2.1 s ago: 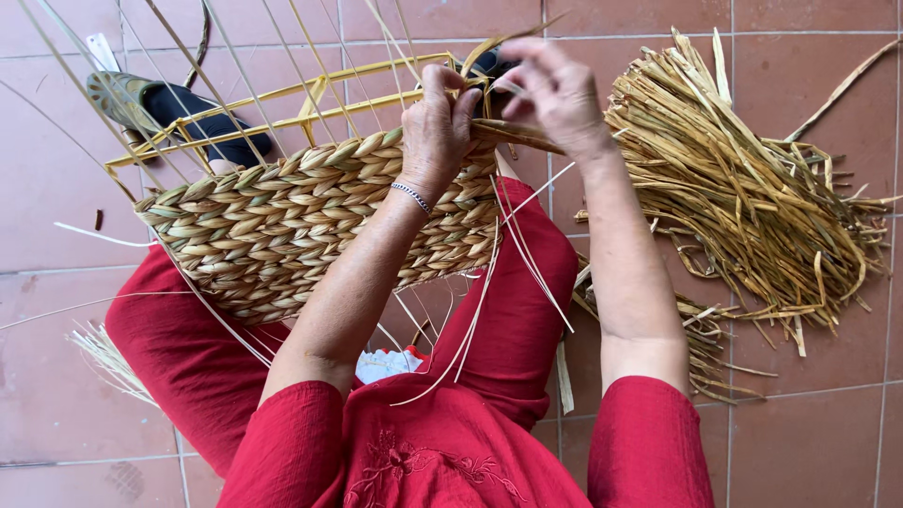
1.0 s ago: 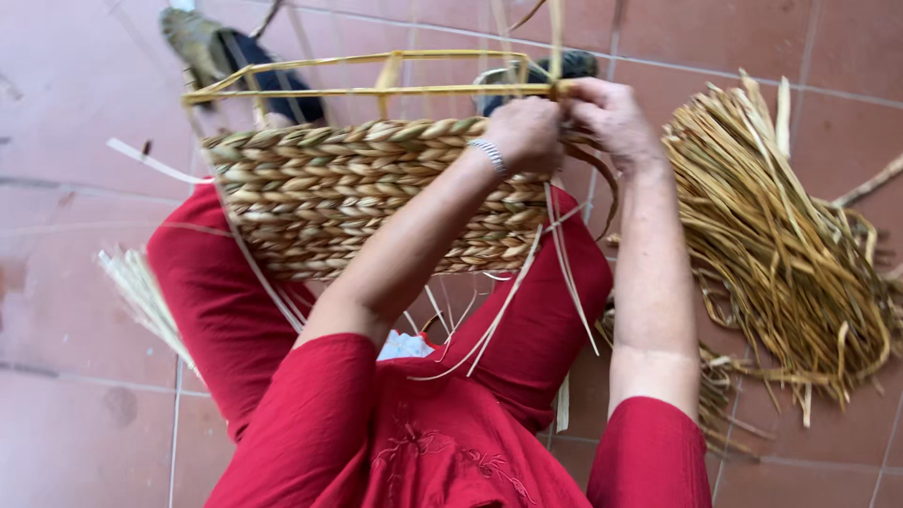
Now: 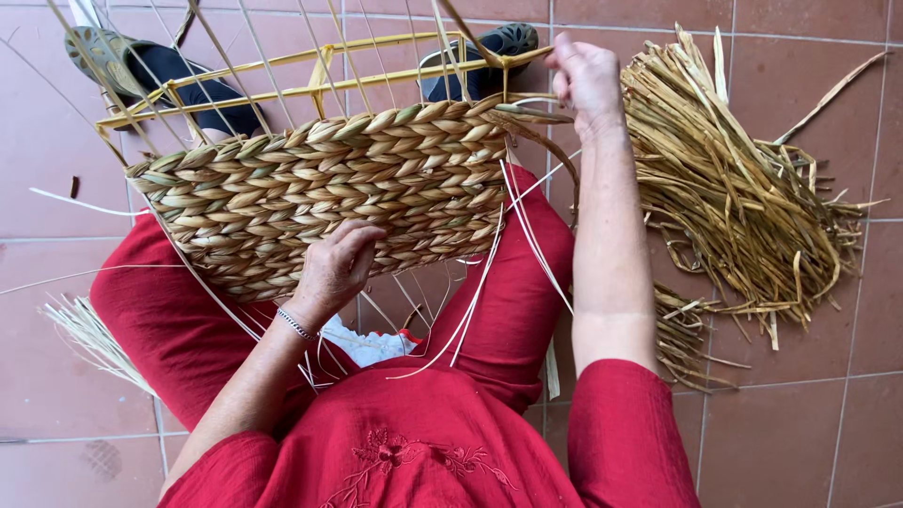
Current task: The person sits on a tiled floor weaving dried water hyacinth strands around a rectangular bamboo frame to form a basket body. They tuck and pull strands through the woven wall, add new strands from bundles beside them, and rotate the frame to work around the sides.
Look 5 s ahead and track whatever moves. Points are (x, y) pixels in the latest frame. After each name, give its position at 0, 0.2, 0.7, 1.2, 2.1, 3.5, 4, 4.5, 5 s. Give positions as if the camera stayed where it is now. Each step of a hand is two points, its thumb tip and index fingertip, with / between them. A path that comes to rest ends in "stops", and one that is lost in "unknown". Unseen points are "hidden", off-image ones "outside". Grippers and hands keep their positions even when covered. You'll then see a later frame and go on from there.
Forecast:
woven water hyacinth basket on a rectangular frame: (322, 190) (324, 190) (322, 191) (329, 189) (323, 192) (317, 188) (320, 185) (321, 187) (352, 214)
long dried water hyacinth strand: (515, 59) (518, 60) (580, 71) (610, 33) (274, 159) (434, 280) (459, 287) (455, 286) (449, 299)
left hand: (374, 246)/(381, 234) (369, 247)/(379, 233) (368, 241)/(377, 233) (465, 170)/(481, 138) (390, 115)/(429, 112) (442, 179)/(479, 142) (474, 98)/(489, 72) (479, 93)/(470, 75) (477, 131)/(503, 83)
right hand: (555, 38)/(544, 63) (593, 42)/(575, 59) (640, 51)/(619, 50) outside (544, 125)/(534, 115) (490, 60)/(496, 60) (523, 47)/(465, 60) (528, 59)/(486, 69) (551, 122)/(548, 124)

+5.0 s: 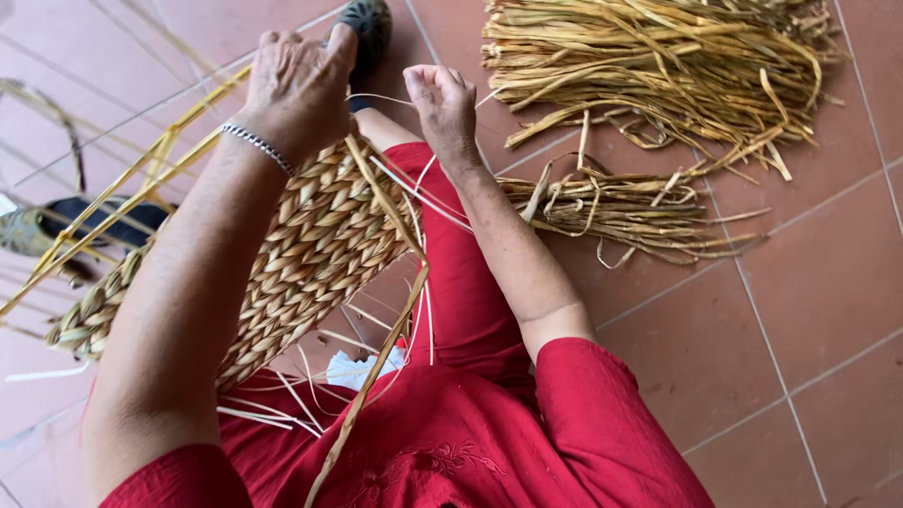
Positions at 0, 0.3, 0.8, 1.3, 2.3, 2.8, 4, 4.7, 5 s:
woven water hyacinth basket on a rectangular frame: (268, 254) (276, 259) (285, 234) (227, 257) (208, 252) (234, 240) (223, 249) (217, 254) (193, 252)
long dried water hyacinth strand: (419, 282) (415, 286) (414, 289) (384, 300) (388, 250) (388, 250) (388, 250) hidden hidden
long dried water hyacinth strand: hidden hidden hidden hidden (232, 162) (298, 74) (461, 21) (290, 227) (171, 193)
left hand: (343, 115)/(336, 55) (341, 114)/(344, 98) (237, 221)/(221, 234) (73, 336)/(62, 357) (225, 139)/(222, 146) (296, 79)/(285, 93) (312, 160)/(308, 111) (365, 106)/(323, 62) (165, 160)/(211, 152)
right hand: (408, 67)/(411, 70) (489, 117)/(488, 122) (532, 145)/(529, 117) (527, 125)/(518, 124) (329, 22)/(320, 12) (327, 58)/(317, 51) outside (337, 266)/(332, 252) (355, 18)/(346, 13)

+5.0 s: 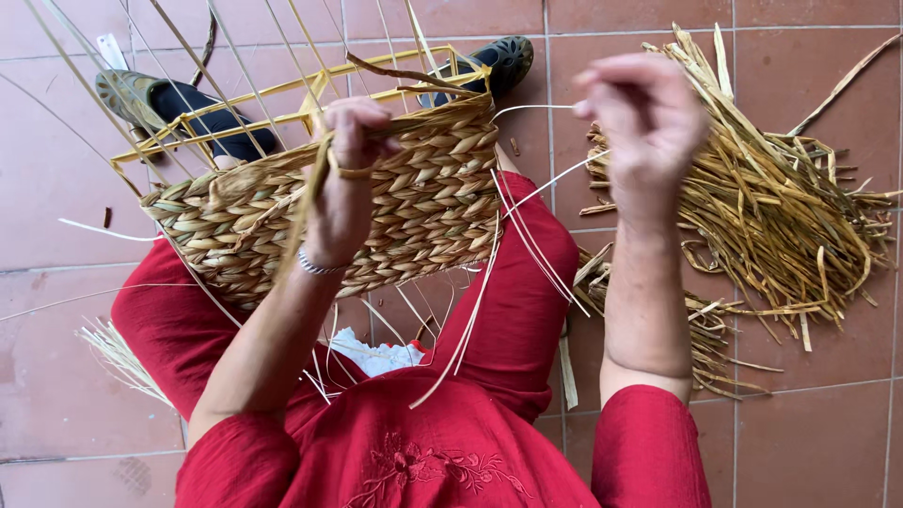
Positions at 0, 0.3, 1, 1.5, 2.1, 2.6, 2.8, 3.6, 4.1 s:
long dried water hyacinth strand: (332, 148) (282, 173) (257, 159) (251, 103) (291, 92) (311, 126) (313, 131) (317, 201) (301, 186)
left hand: (347, 121)/(378, 129) (341, 140)/(345, 138) (318, 132)/(322, 116) (409, 122)/(403, 78) (452, 99)/(446, 86) (397, 120)/(434, 130) (435, 180)/(459, 162) (374, 179)/(370, 168) (366, 215)/(351, 171)
right hand: (579, 91)/(577, 85) (475, 116)/(466, 89) (472, 111)/(470, 95) (466, 90)/(464, 78) (467, 95)/(456, 81) (460, 96)/(458, 80) (456, 91)/(465, 85) (470, 85)/(478, 87) (464, 89)/(453, 87)

